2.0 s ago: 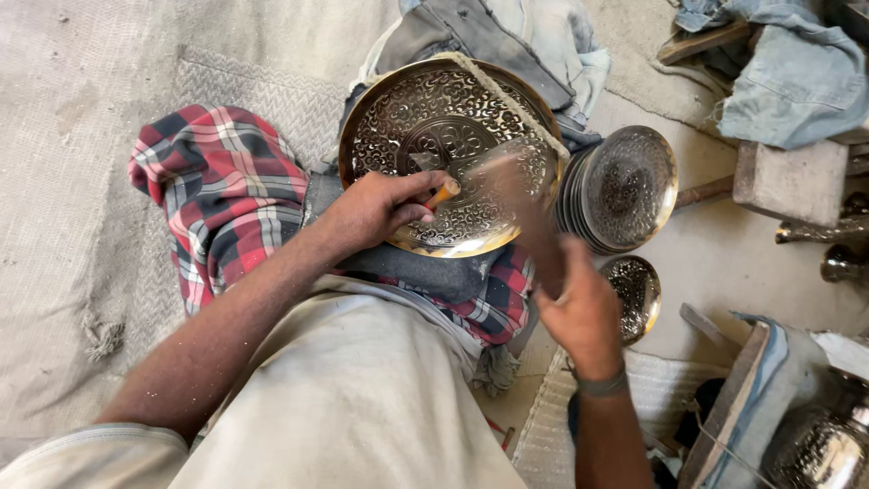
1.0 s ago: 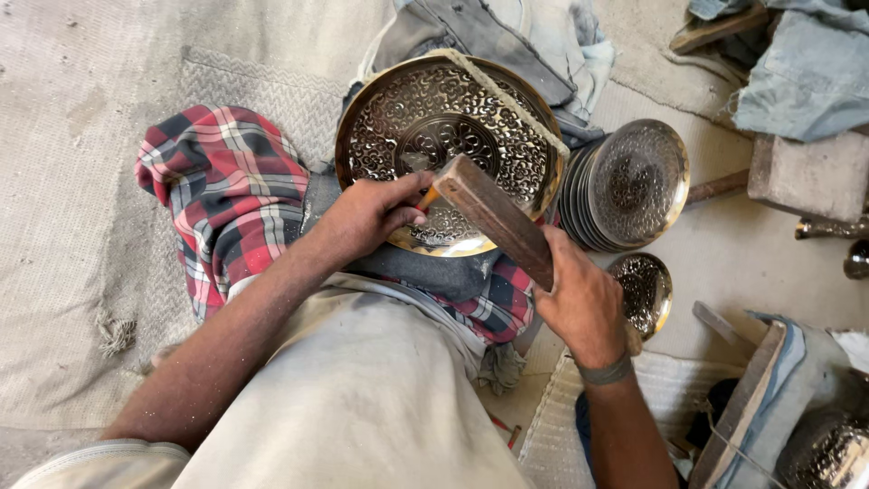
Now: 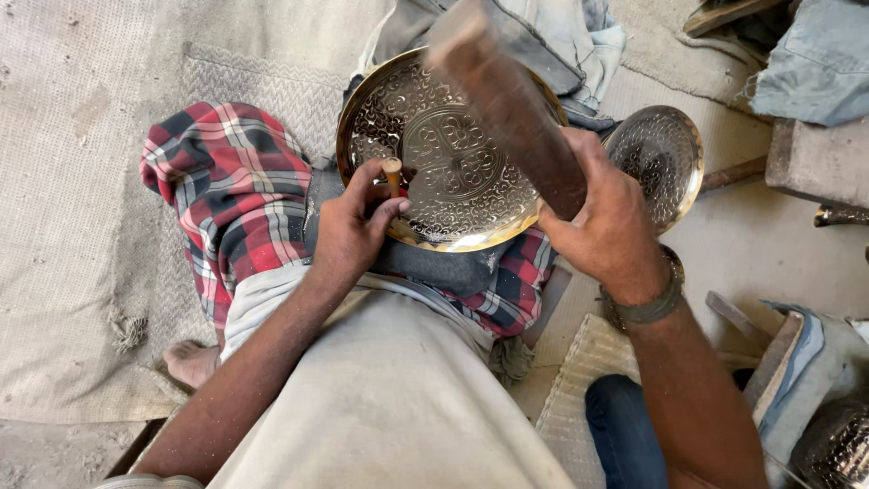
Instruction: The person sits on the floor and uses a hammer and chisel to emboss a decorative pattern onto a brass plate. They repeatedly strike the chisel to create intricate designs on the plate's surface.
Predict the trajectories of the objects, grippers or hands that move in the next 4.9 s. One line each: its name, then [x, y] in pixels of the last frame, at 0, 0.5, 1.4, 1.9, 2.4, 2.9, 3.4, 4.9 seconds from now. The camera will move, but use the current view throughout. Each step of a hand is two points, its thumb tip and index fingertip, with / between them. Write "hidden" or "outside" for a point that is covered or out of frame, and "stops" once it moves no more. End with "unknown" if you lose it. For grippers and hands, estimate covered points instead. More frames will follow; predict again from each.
wooden mallet stick: [527, 129] [530, 138] [516, 222] [529, 259] [586, 231] [523, 234] [542, 246] [570, 244]
orange-handled chisel: [394, 181] [395, 183] [393, 192] [445, 195] [448, 192] [440, 191] [444, 192] [448, 187]
left hand: [404, 205]/[390, 165] [403, 207]/[389, 166] [396, 211]/[392, 169] [438, 218]/[462, 178] [437, 215]/[456, 181] [430, 209]/[458, 172] [434, 211]/[459, 175] [440, 209]/[469, 177]
right hand: [540, 210]/[537, 139] [539, 211]/[540, 147] [543, 261]/[547, 202] [518, 300]/[554, 261] [529, 278]/[563, 237] [534, 278]/[568, 231] [526, 296]/[561, 255] [532, 287]/[573, 247]

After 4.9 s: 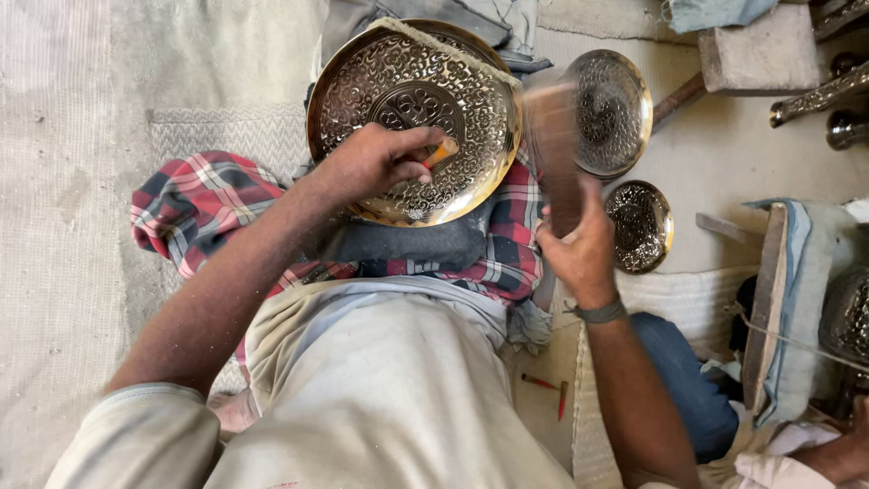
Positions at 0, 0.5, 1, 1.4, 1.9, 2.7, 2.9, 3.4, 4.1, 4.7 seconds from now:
wooden mallet stick: [561, 177] [597, 167] [565, 174] [543, 181] [521, 208] [518, 213] [519, 211] [543, 220] [466, 107] [522, 131]
orange-handled chisel: [434, 156] [435, 157] [438, 160] [439, 162] [433, 164] [430, 168] [432, 161] [374, 179] [382, 173] [392, 181]
left hand: [433, 178]/[450, 141] [434, 178]/[452, 140] [433, 181]/[449, 150] [435, 179]/[455, 143] [428, 179]/[450, 142] [425, 182]/[450, 151] [424, 180]/[451, 149] [394, 194]/[368, 164] [399, 191]/[372, 163] [401, 192]/[375, 160]
right hand: [540, 229]/[565, 177] [543, 219]/[569, 170] [537, 227]/[564, 187] [530, 231]/[554, 185] [534, 248]/[559, 199] [524, 245]/[550, 200] [526, 250]/[550, 204] [504, 266]/[537, 201] [513, 133]/[485, 93] [522, 141]/[495, 95]

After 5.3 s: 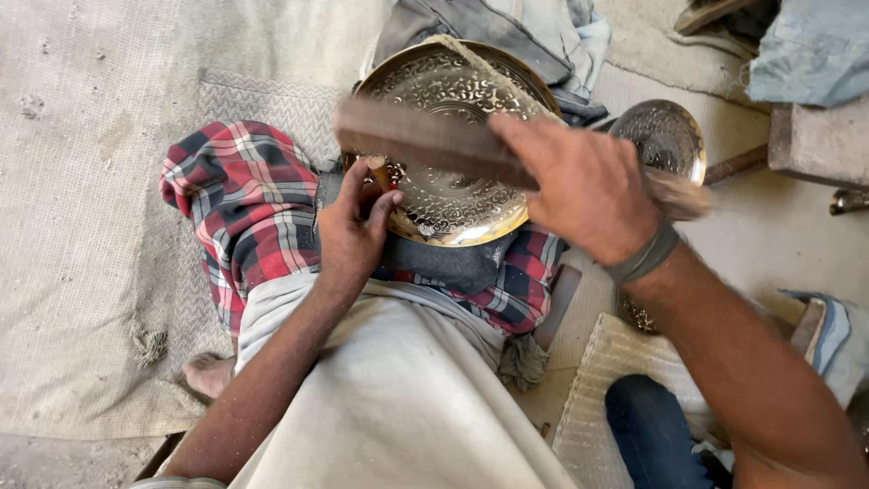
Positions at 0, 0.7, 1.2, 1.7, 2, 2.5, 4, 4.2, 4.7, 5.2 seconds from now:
wooden mallet stick: [505, 155] [522, 302] [502, 304] [557, 310] [512, 293] [521, 294] [531, 227] [611, 230] [537, 234] [533, 255]
orange-handled chisel: [382, 177] [450, 222] [443, 240] [449, 229] [450, 230] [447, 227] [447, 179] [454, 174] [452, 176] [448, 180]
left hand: [396, 196]/[372, 158] [433, 235]/[478, 210] [427, 242]/[473, 236] [428, 239]/[471, 223] [430, 237]/[469, 226] [431, 233]/[468, 225] [440, 195]/[465, 163] stops
right hand: [519, 164]/[488, 108] [496, 331]/[531, 295] [497, 337]/[527, 316] [501, 326]/[535, 307] [506, 327]/[534, 299] [502, 328]/[535, 296] [542, 273]/[571, 234] [541, 265]/[582, 226] [541, 276]/[581, 234] [538, 287]/[575, 246]

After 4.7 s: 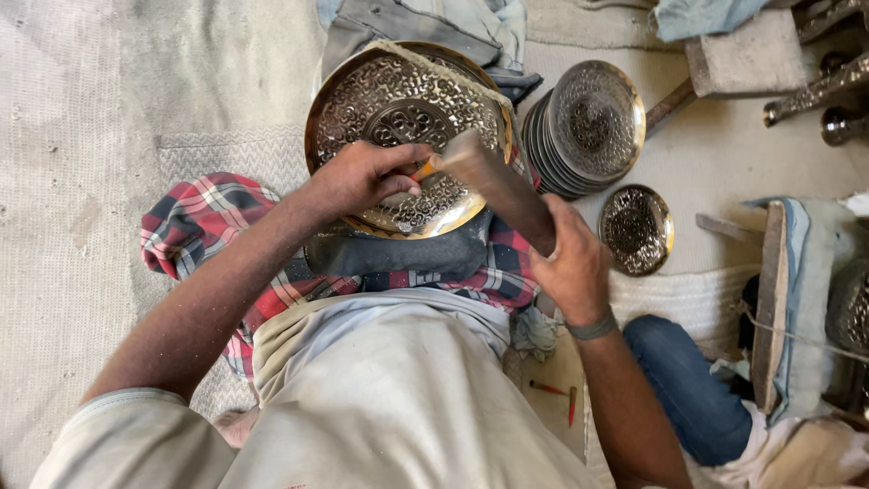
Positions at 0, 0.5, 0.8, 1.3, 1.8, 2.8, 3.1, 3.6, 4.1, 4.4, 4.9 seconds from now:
wooden mallet stick: [513, 201] [516, 220] [527, 208] [534, 212] [556, 217] [504, 238] [515, 235] [505, 251] [552, 228] [510, 237] [507, 245]
orange-handled chisel: [424, 171] [421, 176] [426, 183] [431, 182] [436, 184] [432, 191] [432, 202] stops
left hand: [418, 193]/[434, 153] [416, 192]/[435, 158] [420, 196]/[441, 162] [424, 205]/[447, 169] [426, 202]/[450, 170] [422, 204]/[448, 176] [419, 214]/[451, 189] [419, 218]/[451, 194] [418, 209]/[446, 182] [418, 209]/[445, 183] [417, 216]/[445, 188]
right hand: [529, 239]/[551, 188] [530, 249]/[549, 199] [525, 252]/[547, 206] [508, 263]/[530, 226] [524, 261]/[552, 222] [514, 275]/[537, 235] [519, 276]/[540, 236] [511, 288]/[533, 242] [518, 269]/[537, 229] [517, 268]/[535, 230] [513, 278]/[530, 240]

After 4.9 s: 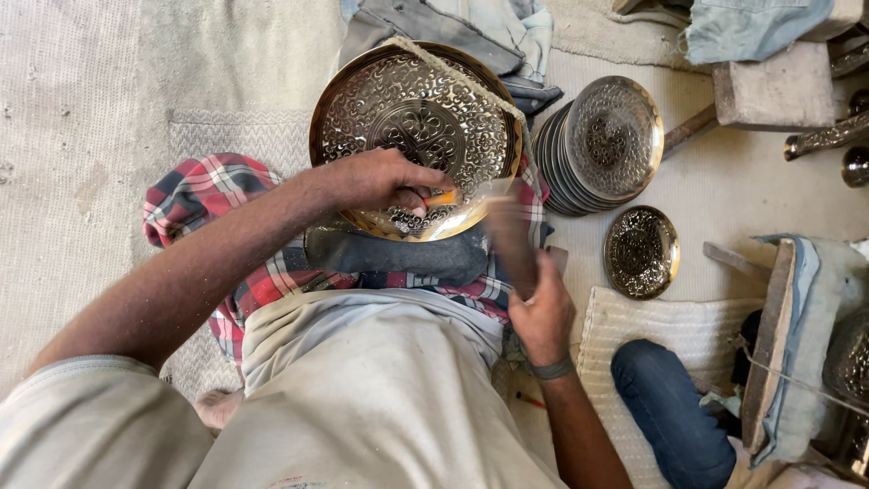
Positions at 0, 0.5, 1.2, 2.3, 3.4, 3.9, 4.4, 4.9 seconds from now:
wooden mallet stick: [513, 251] [549, 255] [517, 253] [525, 235] [451, 150] [448, 153] [432, 148] [512, 214]
orange-handled chisel: [439, 200] [434, 203] [433, 207] [426, 201] [345, 194] [344, 189] [344, 187] [412, 192]
left hand: [426, 213]/[457, 188] [421, 214]/[453, 194] [421, 223]/[452, 198] [420, 212]/[445, 185] [364, 207]/[331, 177] [361, 206]/[332, 176] [364, 204]/[337, 174] [409, 209]/[425, 171]
right hand: [516, 285]/[537, 249] [515, 288]/[534, 254] [515, 290]/[533, 254] [518, 276]/[538, 238] [481, 163]/[422, 113] [476, 163]/[405, 119] [490, 174]/[422, 125] [512, 265]/[538, 200]

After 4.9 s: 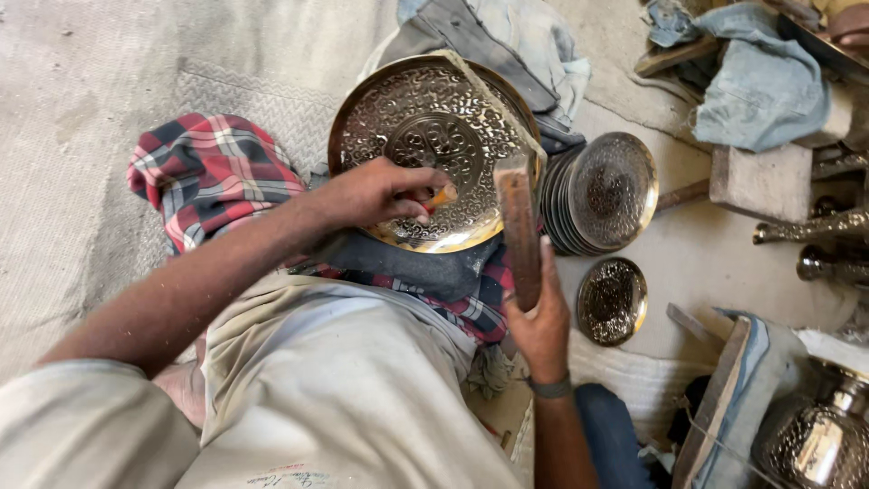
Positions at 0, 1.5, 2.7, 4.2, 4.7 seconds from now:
wooden mallet stick: [523, 244] [567, 255] [507, 270] [535, 285] [529, 281]
left hand: [427, 217]/[453, 184] [433, 217]/[463, 186] [431, 217]/[468, 196] [436, 216]/[472, 205] [436, 216]/[471, 208]
right hand: [510, 292]/[553, 238] [518, 309]/[555, 257] [508, 322]/[552, 278] [499, 323]/[536, 280] [496, 320]/[546, 285]

